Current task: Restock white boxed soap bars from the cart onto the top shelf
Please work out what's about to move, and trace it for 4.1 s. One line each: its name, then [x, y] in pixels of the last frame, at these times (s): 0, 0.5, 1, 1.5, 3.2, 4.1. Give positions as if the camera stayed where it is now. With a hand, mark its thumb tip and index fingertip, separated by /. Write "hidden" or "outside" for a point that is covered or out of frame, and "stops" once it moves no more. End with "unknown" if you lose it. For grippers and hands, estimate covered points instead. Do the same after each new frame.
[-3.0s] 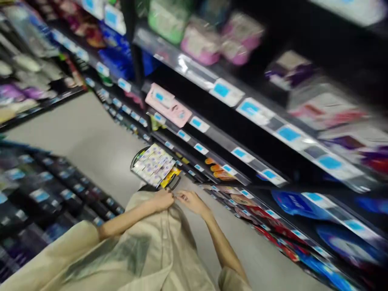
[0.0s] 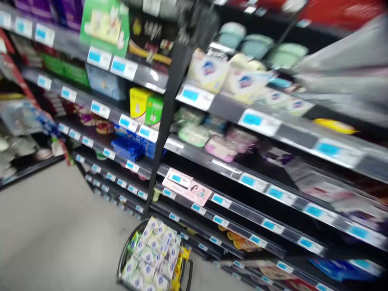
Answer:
white boxed soap bar: hidden hidden [165, 261] [159, 258] [134, 290] [153, 284]

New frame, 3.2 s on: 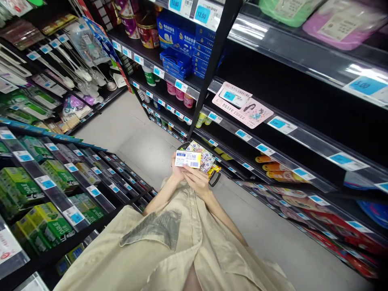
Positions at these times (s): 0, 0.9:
white boxed soap bar: [188, 159] [199, 161]
left hand: [188, 152]/[202, 156] [205, 170]/[198, 147]
right hand: [185, 173]/[180, 175] [193, 171]/[205, 160]

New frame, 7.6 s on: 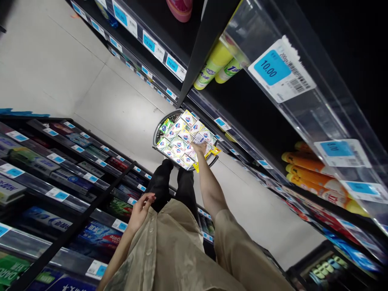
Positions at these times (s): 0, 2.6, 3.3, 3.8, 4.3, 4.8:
white boxed soap bar: [202, 141] outside outside outside outside outside
left hand: [152, 196]/[155, 195] outside/[182, 238] outside/[176, 234] [165, 287]/outside [163, 288]/outside outside/[197, 288]
right hand: [189, 143]/[204, 143] outside/[212, 267] outside/[207, 264] unknown

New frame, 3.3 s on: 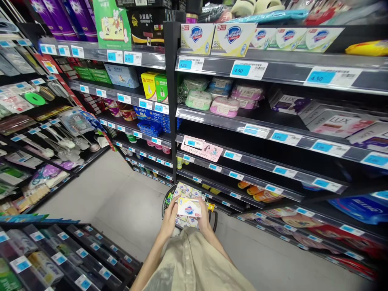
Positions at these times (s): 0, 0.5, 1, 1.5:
white boxed soap bar: [189, 208] [189, 206] [179, 214] [182, 213]
left hand: [177, 203]/[180, 197] [181, 216]/[186, 202] [180, 214]/[178, 199] [186, 222]/[187, 202]

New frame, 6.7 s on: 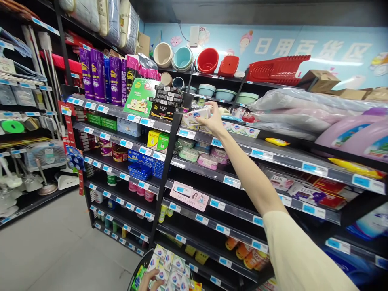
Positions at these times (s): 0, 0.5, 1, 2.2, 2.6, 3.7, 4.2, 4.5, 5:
white boxed soap bar: [198, 116] [190, 121] [191, 122] hidden hidden [191, 121] stops
white boxed soap bar: hidden hidden hidden hidden [164, 273] hidden [171, 269] [196, 262] [232, 275]
right hand: [197, 118]/[204, 105] [188, 123]/[192, 118] [194, 126]/[193, 119] [189, 288]/[188, 271] [165, 282]/[167, 265] unknown

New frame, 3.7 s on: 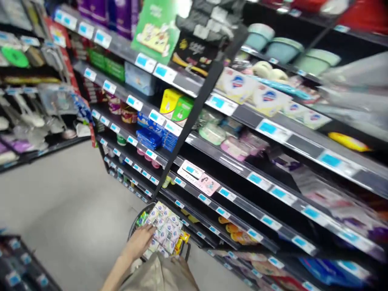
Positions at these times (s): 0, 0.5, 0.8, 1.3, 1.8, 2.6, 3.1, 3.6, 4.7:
white boxed soap bar: hidden [168, 234] [192, 239] [225, 260] [233, 265] [230, 263] [214, 260] [220, 267] [227, 269]
left hand: [151, 236]/[155, 235] [162, 238]/[160, 220] [188, 244]/[182, 221] [226, 274]/[213, 239] [234, 276]/[223, 241] [221, 269]/[232, 258] [221, 267]/[211, 243] [220, 271]/[209, 255] [221, 280]/[218, 257]

